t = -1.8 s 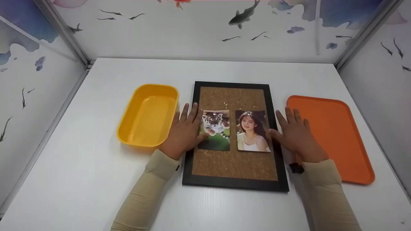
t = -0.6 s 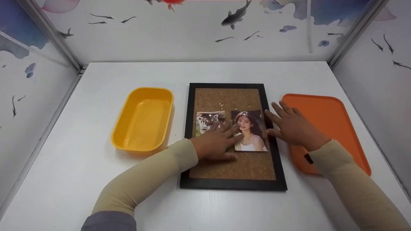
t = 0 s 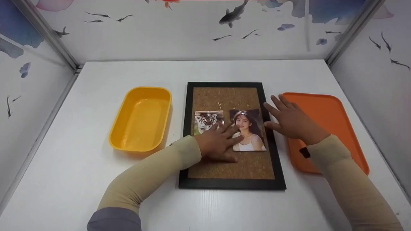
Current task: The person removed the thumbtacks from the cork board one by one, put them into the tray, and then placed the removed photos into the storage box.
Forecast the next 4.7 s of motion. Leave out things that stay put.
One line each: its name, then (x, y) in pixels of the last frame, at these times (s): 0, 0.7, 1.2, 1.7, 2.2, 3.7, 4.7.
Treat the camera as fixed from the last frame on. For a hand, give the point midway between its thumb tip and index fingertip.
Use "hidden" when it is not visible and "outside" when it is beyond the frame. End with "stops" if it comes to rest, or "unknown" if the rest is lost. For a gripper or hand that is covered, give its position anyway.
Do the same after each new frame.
right hand: (267, 116) (262, 114) (258, 116) (251, 116) (248, 116) stops

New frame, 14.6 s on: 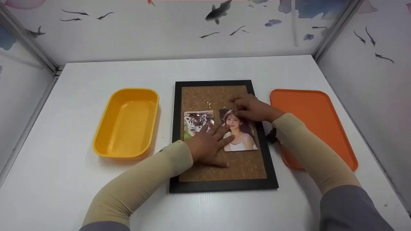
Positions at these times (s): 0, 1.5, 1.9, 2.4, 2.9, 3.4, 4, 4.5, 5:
small metal thumbtack: (234, 112) (248, 111) (255, 112) (264, 114) (279, 115) (290, 119) (290, 122) (290, 126) (290, 127)
right hand: (239, 114) (246, 110) (258, 114) (267, 116) (281, 118) (291, 122) (293, 124) (294, 127) (294, 130)

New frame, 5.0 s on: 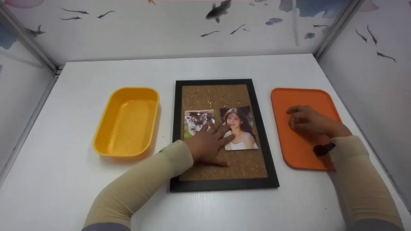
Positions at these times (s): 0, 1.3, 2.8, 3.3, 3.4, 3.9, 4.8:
right hand: (294, 129) (293, 127) (283, 112) (261, 108) (259, 108) (249, 105) (247, 110)

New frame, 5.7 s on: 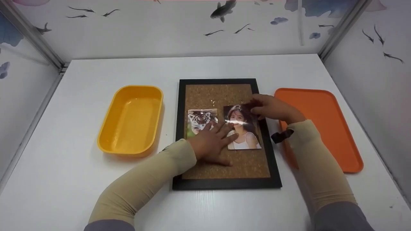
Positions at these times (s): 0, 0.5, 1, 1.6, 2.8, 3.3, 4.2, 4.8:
photo of a woman: (242, 127) (242, 127) (241, 126) (242, 126) (242, 124) (244, 122) (246, 121) (246, 117)
right hand: (252, 109) (253, 109) (257, 109) (253, 113) (254, 112) (257, 111) (258, 109) (259, 105)

